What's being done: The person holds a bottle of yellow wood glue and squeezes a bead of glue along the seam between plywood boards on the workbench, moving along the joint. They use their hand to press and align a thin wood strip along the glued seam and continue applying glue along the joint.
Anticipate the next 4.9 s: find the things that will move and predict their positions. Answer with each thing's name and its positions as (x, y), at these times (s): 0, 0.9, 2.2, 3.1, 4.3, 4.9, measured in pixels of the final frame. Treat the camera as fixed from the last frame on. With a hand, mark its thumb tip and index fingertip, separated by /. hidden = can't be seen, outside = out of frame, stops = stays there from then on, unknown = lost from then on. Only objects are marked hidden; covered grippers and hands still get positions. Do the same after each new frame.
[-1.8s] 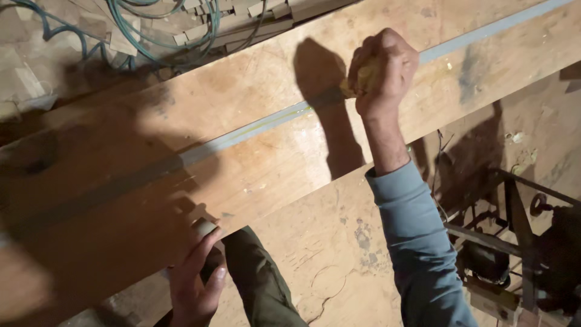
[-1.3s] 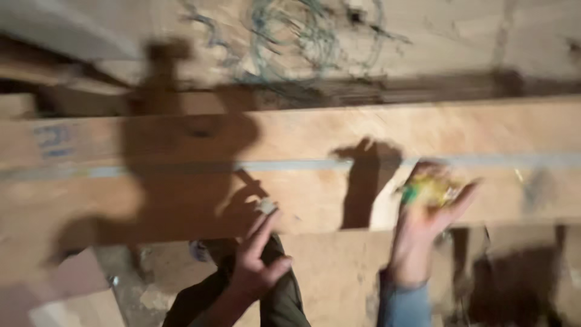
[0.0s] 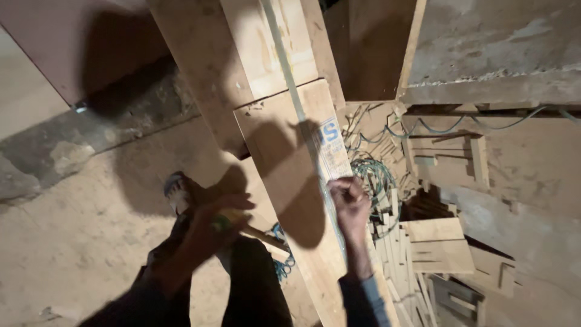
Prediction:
yellow glue bottle with green cap: (229, 219) (218, 225) (220, 226) (231, 242) (235, 249) (230, 271)
small grey glue spreader: (330, 184) (306, 125) hidden hidden (329, 180) (335, 220)
left hand: (249, 222)/(250, 207) (238, 217)/(234, 211) (241, 218)/(237, 213) (252, 234)/(249, 228) (255, 239)/(251, 232) (252, 262)/(250, 255)
right hand: (328, 188)/(328, 185) (317, 130)/(311, 121) (304, 96)/(302, 96) (331, 191)/(326, 184) (332, 179)/(331, 177) (337, 224)/(335, 218)

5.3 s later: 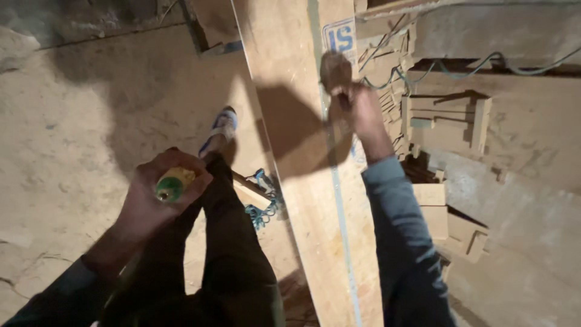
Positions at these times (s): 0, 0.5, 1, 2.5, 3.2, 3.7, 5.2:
yellow glue bottle with green cap: (174, 183) (165, 221) (200, 227) (232, 241) (211, 235) (202, 233) (254, 257)
small grey glue spreader: (331, 136) (333, 119) hidden hidden hidden hidden (336, 234)
left hand: (205, 181)/(200, 171) (193, 216)/(191, 208) (226, 220)/(223, 215) (252, 234)/(249, 227) (233, 226)/(230, 220) (226, 223)/(224, 216) (273, 251)/(271, 244)
right hand: (341, 98)/(336, 95) (342, 121)/(335, 116) (342, 149)/(335, 145) (330, 98)/(323, 94) (336, 99)/(327, 96) (341, 112)/(330, 112) (339, 236)/(339, 230)

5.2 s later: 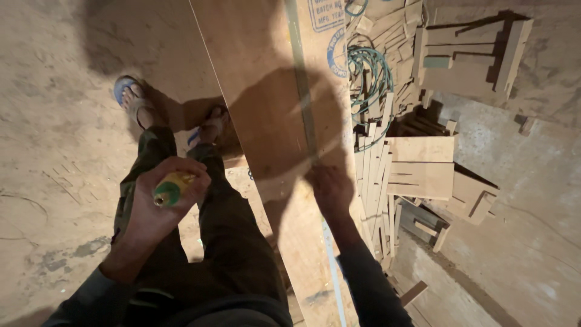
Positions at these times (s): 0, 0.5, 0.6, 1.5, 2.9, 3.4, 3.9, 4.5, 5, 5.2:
yellow glue bottle with green cap: (173, 187) (167, 183) (164, 184) (161, 188) (156, 221) (165, 237) (174, 243) (183, 239) (159, 231) (166, 226)
small grey glue spreader: (309, 176) (302, 56) (290, 13) (312, 125) (318, 188) (325, 229) (334, 266) hidden hidden hidden
left hand: (203, 183)/(201, 174) (198, 176)/(193, 168) (195, 176)/(191, 169) (191, 179)/(188, 171) (188, 212)/(186, 203) (197, 229)/(195, 220) (208, 239)/(207, 229) (211, 237)/(208, 228) (188, 225)/(180, 212) (194, 219)/(186, 208)
right hand: (313, 179)/(312, 172) (322, 61)/(311, 55) (310, 28)/(302, 21) (321, 126)/(314, 124) (326, 196)/(321, 189) (330, 235)/(327, 230) (335, 269)/(334, 262) (345, 260)/(340, 253) (304, 21)/(302, 14) (299, 33)/(295, 25)

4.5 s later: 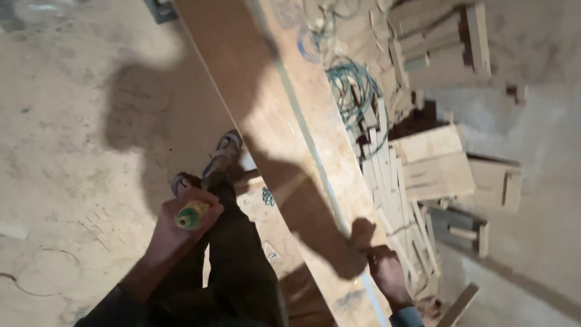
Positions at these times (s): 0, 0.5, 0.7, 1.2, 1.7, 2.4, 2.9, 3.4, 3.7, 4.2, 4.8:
yellow glue bottle with green cap: (192, 213) (170, 206) (176, 202) (182, 197) (185, 192) (179, 193) (169, 220) (169, 246) (195, 250) (237, 271) (265, 285)
small grey glue spreader: hidden hidden hidden hidden (269, 20) (289, 76) (321, 142) (333, 190) (332, 192) (329, 195) hidden
left hand: (218, 211)/(214, 203) (195, 199)/(187, 189) (200, 193)/(192, 186) (205, 189)/(197, 182) (208, 182)/(202, 175) (204, 182)/(201, 176) (196, 214)/(193, 205) (195, 240)/(194, 235) (217, 246)/(215, 240) (256, 261)/(248, 256) (281, 277)/(275, 270)
right hand: (367, 252)/(361, 246) (272, 26)/(269, 20) (270, 36)/(266, 30) (301, 96)/(287, 96) (281, 30)/(273, 25) (306, 79)/(291, 77) (332, 151)/(330, 148) (340, 196)/(337, 191) (335, 208)/(334, 200) (333, 201)/(329, 195) (340, 193)/(336, 189)

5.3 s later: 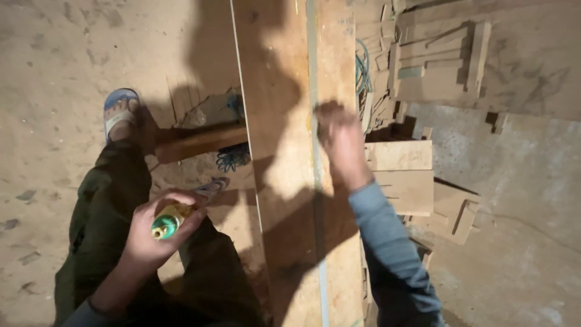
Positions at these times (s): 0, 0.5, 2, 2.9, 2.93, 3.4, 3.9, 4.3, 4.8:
yellow glue bottle with green cap: (171, 221) (151, 217) (190, 249) (162, 240) (163, 239) (203, 242) (226, 256) (253, 253) (305, 287)
small grey glue spreader: hidden (315, 32) (315, 154) (324, 208) (324, 208) (328, 229) hidden hidden hidden
left hand: (198, 216)/(192, 205) (184, 208)/(174, 199) (216, 249)/(210, 237) (193, 242)/(185, 229) (196, 242)/(187, 229) (223, 253)/(216, 231) (236, 266)/(242, 250) (257, 273)/(264, 243) (309, 306)/(323, 269)
right hand: (325, 121)/(316, 113) (323, 41)/(318, 38) (322, 159)/(315, 155) (327, 210)/(323, 204) (328, 208)/(325, 204) (331, 229)/(327, 222) (327, 238)/(322, 229) (320, 252)/(316, 241) (303, 270)/(297, 255)

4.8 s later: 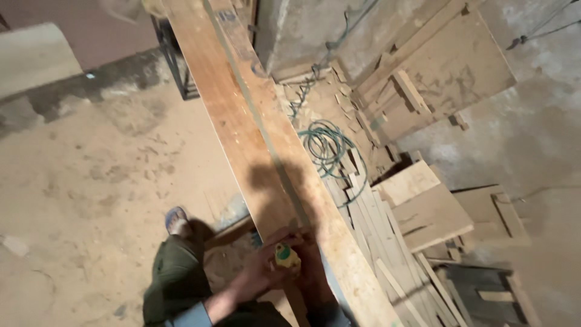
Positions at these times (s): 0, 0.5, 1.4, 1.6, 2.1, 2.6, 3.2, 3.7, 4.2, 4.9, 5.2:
yellow glue bottle with green cap: (286, 257) (294, 252) (329, 215) (326, 215) (325, 216) (327, 221) (332, 232) (323, 225) (327, 235) (347, 238) (354, 246)
left hand: (293, 271)/(296, 241) (300, 266)/(296, 227) (287, 237)/(286, 223) (286, 236)/(287, 222) (286, 236)/(285, 222) (286, 238)/(285, 223) (288, 239)/(287, 224) (288, 239)/(288, 224) (287, 239)/(287, 224) (286, 242)/(286, 226) (285, 243)/(285, 227)
right hand: (286, 250)/(280, 242) (293, 261)/(286, 246) (322, 218)/(336, 206) (320, 218)/(333, 202) (320, 217)/(330, 207) (321, 221)/(331, 213) (327, 230)/(337, 225) (318, 224)/(327, 221) (325, 234)/(333, 231) (350, 237)/(357, 231) (360, 238)/(365, 231)

